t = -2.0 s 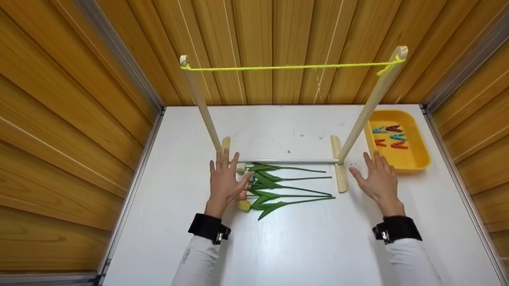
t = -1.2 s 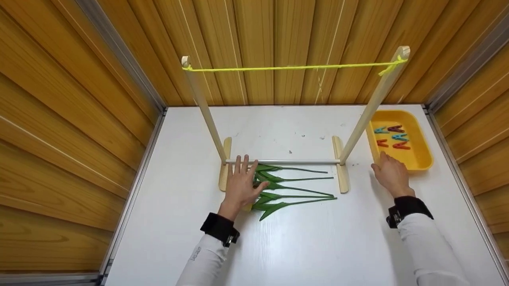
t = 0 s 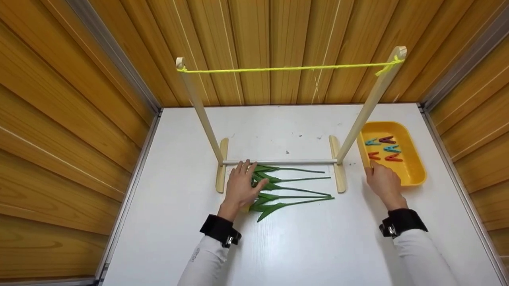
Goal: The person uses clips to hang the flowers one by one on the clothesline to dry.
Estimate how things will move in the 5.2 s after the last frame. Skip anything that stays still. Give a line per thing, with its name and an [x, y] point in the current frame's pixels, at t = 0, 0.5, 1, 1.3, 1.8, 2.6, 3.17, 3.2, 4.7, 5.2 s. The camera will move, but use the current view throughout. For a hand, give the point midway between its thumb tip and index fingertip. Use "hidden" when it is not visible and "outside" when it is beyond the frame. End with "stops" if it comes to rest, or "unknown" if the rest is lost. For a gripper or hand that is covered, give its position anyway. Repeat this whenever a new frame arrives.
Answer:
yellow plastic tray: [393, 153] [390, 157] [386, 166] [384, 172] stops
red clothespin: [374, 156] [372, 158] [367, 168] [364, 173] [364, 172] [362, 173] [362, 173] [362, 173] [350, 154] [335, 156]
red clothespin: [394, 158] [392, 161] [388, 171] [386, 176] hidden hidden hidden hidden hidden [386, 178]
left hand: [266, 173] [278, 176] [285, 181] [291, 184] [296, 190] [299, 203] [298, 206] stops
right hand: [373, 172] [371, 174] [365, 183] [361, 189] [369, 177] [367, 176] [368, 178] [368, 178] [357, 159] [343, 159]

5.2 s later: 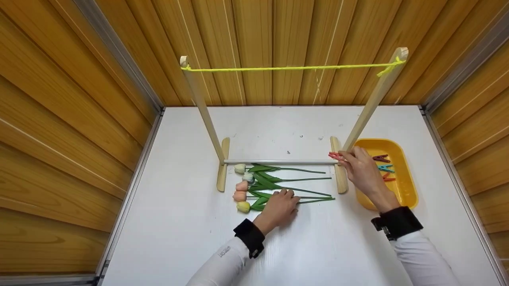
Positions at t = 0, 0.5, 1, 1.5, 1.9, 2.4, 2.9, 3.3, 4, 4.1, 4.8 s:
red clothespin: [336, 156] [329, 159] [325, 160] [324, 161] [326, 160] [332, 154] [337, 151] [332, 152] [327, 156] [326, 156] [322, 161]
yellow tulip: [283, 204] [283, 204] [283, 204] [283, 204] [281, 204] [281, 195] [276, 182] [264, 161] [241, 138] [239, 134] [223, 118]
left hand: [301, 207] [299, 209] [295, 207] [295, 206] [294, 207] [293, 197] [284, 186] [272, 163] [248, 139] [245, 135] [231, 120]
right hand: [344, 160] [336, 162] [333, 163] [332, 165] [335, 163] [340, 157] [346, 154] [341, 157] [336, 160] [334, 160] [331, 165]

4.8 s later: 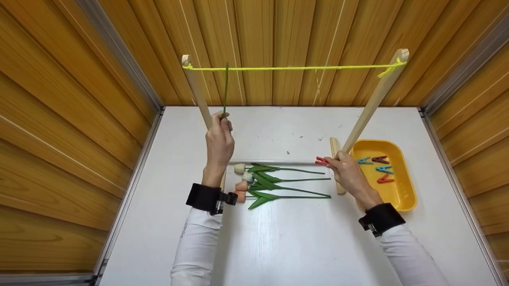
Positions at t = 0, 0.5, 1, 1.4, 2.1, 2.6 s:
red clothespin: [321, 161] [317, 163] [311, 156] [303, 145] [278, 108] [240, 72]
right hand: [331, 165] [326, 166] [320, 159] [312, 147] [289, 108] [251, 71]

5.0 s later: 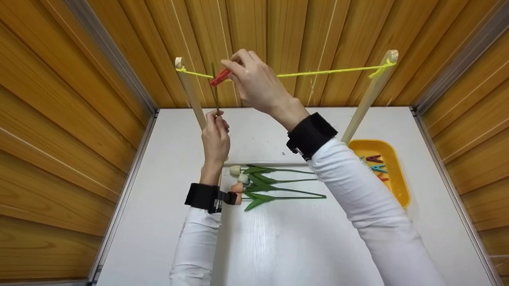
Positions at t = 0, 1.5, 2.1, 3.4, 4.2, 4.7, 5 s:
red clothespin: [383, 179] hidden hidden hidden [370, 179] stops
left hand: [225, 117] [234, 130] [260, 144] [282, 172] [286, 182] [287, 185] [290, 187]
right hand: [230, 71] [300, 121] [330, 135] [373, 177] [374, 182] [375, 183] [379, 183]

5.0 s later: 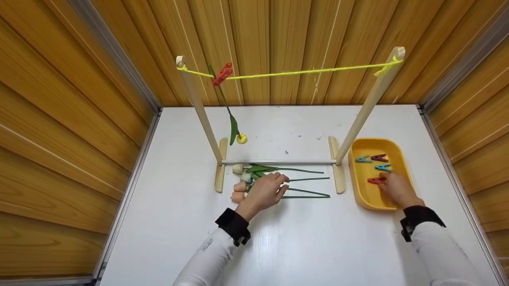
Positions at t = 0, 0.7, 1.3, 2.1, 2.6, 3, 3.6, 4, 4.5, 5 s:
red clothespin: [375, 180] [374, 177] [364, 160] [337, 157] [330, 159] [329, 159] [331, 157] [334, 156] stops
peach tulip: [280, 197] [280, 197] [280, 197] [280, 197] [279, 197] [280, 199] [281, 199] [279, 189] [280, 184] [278, 168]
left hand: [292, 186] [295, 195] [294, 197] [292, 200] [291, 201] [290, 200] [289, 201] [288, 192] [287, 188] [287, 172]
right hand: [384, 183] [382, 180] [372, 165] [347, 163] [339, 164] [339, 164] [340, 163] [343, 162] stops

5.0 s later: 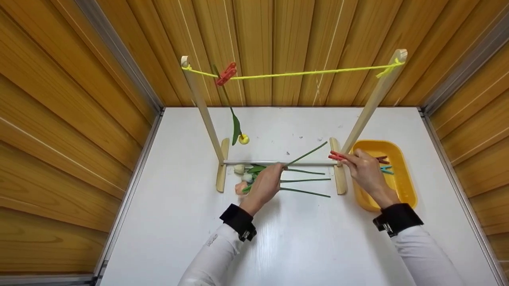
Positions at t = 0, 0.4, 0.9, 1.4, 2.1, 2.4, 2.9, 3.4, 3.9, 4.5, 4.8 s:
red clothespin: [336, 156] [334, 157] [332, 160] [331, 161] [326, 160] [326, 160] [320, 155] [310, 144] [299, 129] [288, 102] [280, 88]
peach tulip: [280, 168] [276, 160] [268, 149] [257, 135] [248, 121] stops
left hand: [288, 172] [284, 162] [277, 150] [266, 136] [258, 123] stops
right hand: [346, 162] [344, 164] [341, 165] [340, 166] [335, 165] [335, 163] [330, 159] [321, 147] [311, 132] [300, 103] [292, 90]

